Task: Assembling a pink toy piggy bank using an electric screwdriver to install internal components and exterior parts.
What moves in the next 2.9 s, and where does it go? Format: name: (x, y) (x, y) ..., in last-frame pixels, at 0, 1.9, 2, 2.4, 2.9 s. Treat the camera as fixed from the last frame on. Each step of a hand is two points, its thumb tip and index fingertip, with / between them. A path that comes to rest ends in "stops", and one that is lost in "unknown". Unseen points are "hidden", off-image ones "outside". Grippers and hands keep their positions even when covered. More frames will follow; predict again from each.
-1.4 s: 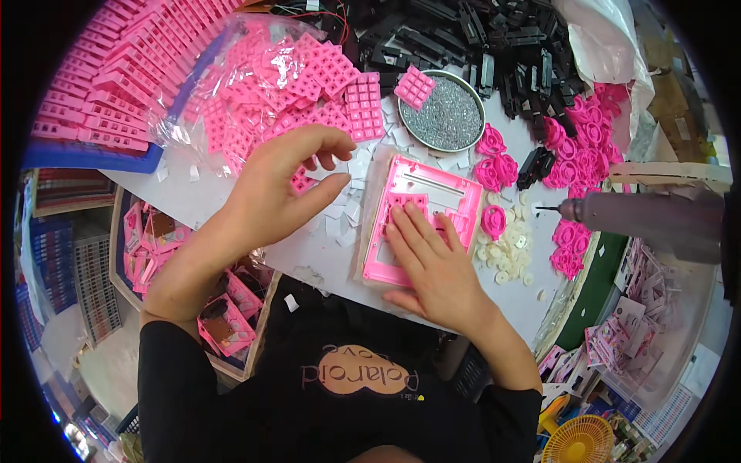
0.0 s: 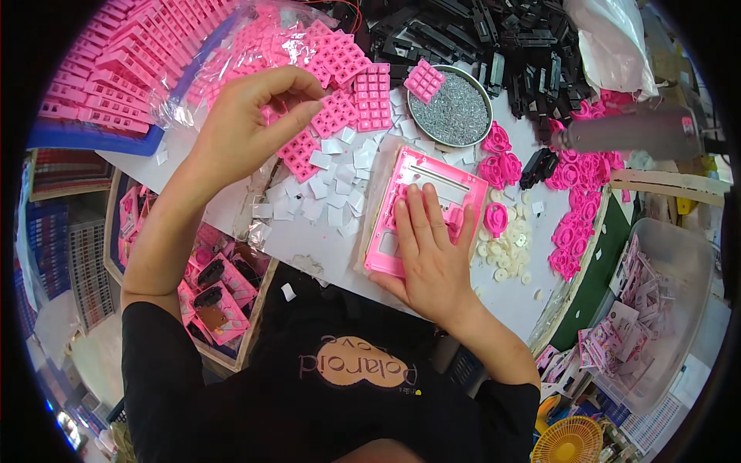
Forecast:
brown circuit board with wires: hidden (397, 163) (392, 156) (408, 194) (341, 209)
left hand: (309, 110)/(315, 95) (353, 176)/(359, 173) (354, 177)/(360, 178) (341, 228)/(345, 199) (323, 178)/(342, 153)
right hand: (375, 276)/(405, 205) (484, 235)/(513, 173) (501, 236)/(518, 177) (433, 235)/(425, 235) (430, 249)/(426, 196)

